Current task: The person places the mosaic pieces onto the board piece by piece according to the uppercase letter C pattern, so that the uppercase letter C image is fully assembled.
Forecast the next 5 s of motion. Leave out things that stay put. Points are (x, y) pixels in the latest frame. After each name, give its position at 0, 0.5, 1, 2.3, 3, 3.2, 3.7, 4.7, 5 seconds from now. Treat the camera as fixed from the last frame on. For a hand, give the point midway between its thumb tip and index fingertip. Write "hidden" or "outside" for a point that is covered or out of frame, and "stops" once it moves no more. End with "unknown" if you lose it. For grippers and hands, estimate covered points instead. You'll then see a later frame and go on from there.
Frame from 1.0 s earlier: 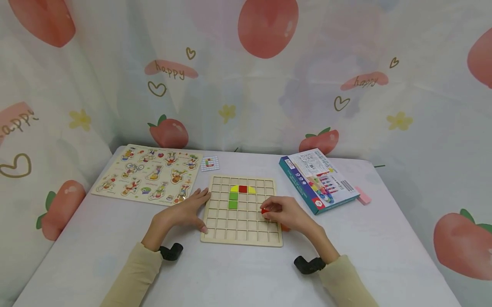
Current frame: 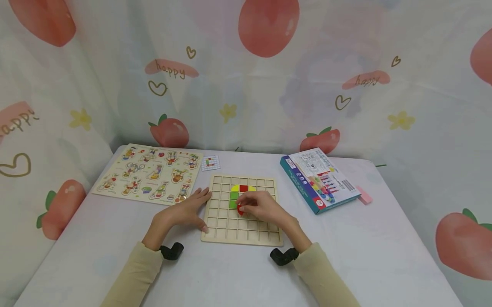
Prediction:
orange square mosaic piece: (286, 227) (286, 227) (286, 227) (286, 227) (286, 227) (286, 227) (286, 225) (271, 214) (263, 212)
right hand: (247, 206) (240, 208) (240, 211) (269, 212) (290, 218) (293, 221) (291, 225) (279, 212) (272, 210)

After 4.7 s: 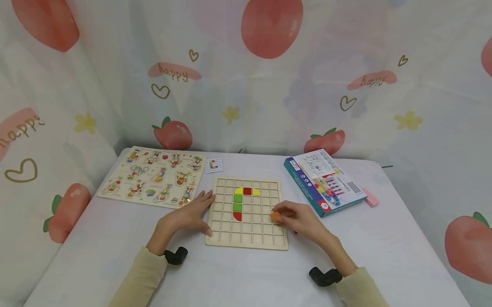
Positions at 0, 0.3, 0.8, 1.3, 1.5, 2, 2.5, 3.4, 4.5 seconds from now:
orange square mosaic piece: (275, 217) (267, 215) (254, 215) (247, 217) stops
red quarter-circle mosaic piece: hidden hidden hidden hidden hidden hidden hidden (298, 227) (286, 224)
right hand: (283, 214) (276, 213) (263, 214) (256, 215) (255, 217) (264, 216) (287, 218) (304, 227) (294, 220)

